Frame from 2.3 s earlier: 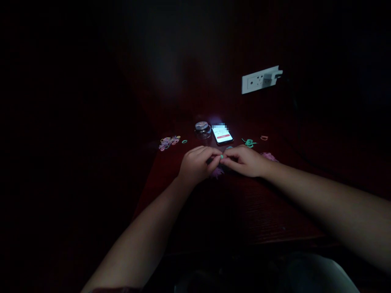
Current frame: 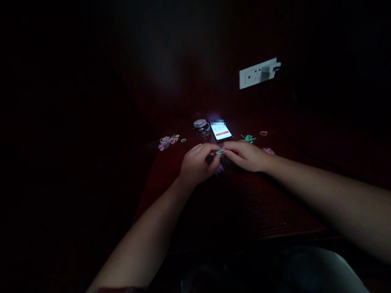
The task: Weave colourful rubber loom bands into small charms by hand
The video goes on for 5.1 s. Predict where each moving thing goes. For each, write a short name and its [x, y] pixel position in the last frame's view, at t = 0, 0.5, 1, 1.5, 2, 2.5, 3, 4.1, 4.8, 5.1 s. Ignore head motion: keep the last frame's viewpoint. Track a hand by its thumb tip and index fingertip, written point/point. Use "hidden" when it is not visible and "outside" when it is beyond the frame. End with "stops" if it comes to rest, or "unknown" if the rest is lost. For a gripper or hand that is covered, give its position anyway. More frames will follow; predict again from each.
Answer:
green rubber loom band: [220, 152] [221, 153] [223, 153] [224, 153] [223, 155] [223, 155] [221, 155] [221, 153] [220, 152] [230, 142]
left hand: [219, 156]/[220, 151] [218, 157]/[220, 154] [219, 157]/[221, 155] [220, 157]/[220, 156] [219, 157]/[219, 156] [219, 157]/[219, 156] [218, 156]/[217, 155] [219, 155]/[217, 155] [216, 155]/[215, 156] [207, 152]/[208, 153]
right hand: [223, 154]/[228, 160] [224, 156]/[225, 160] [223, 156]/[224, 155] [225, 157]/[228, 156] [224, 160]/[230, 159] [224, 161]/[225, 160] [222, 161]/[226, 162] [224, 157]/[225, 157] [225, 153]/[226, 155] [235, 140]/[236, 142]

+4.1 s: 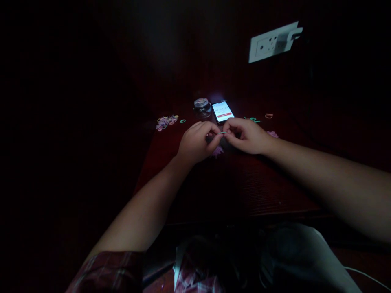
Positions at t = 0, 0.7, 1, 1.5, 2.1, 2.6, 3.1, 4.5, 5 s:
green rubber loom band: [223, 133] [222, 132] [233, 122] [255, 113] [252, 120] hidden hidden hidden hidden
green rubber loom band: [183, 121] [183, 121] [183, 121] [183, 121] [183, 121] [183, 121] hidden [231, 161] [231, 160]
left hand: [220, 135]/[218, 135] [217, 135]/[216, 136] [208, 133]/[209, 133] [189, 132]/[188, 130] [183, 133]/[183, 132] [182, 132]/[182, 128] [187, 129]/[186, 125] [232, 159]/[228, 158] [233, 162]/[227, 159]
right hand: [225, 138]/[227, 137] [227, 134]/[228, 135] [239, 120]/[239, 123] [261, 111]/[260, 111] [259, 114]/[257, 116] [243, 112]/[242, 115] [225, 139]/[230, 143] [229, 162]/[233, 163] [233, 160]/[235, 163]

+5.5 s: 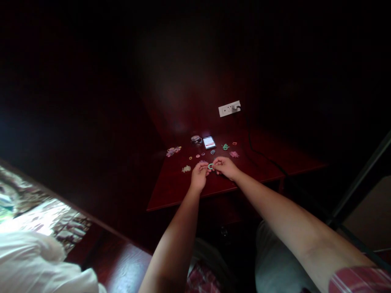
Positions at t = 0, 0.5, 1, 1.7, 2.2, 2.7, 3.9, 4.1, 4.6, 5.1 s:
right hand: [210, 166]/[213, 166] [210, 167]/[214, 166] [213, 163]/[215, 164] [213, 164]/[215, 165] [215, 159]/[219, 162] [210, 166]/[214, 167] [213, 164]/[215, 165] [213, 162]/[215, 166] [211, 167]/[213, 168] [212, 168]/[213, 167]

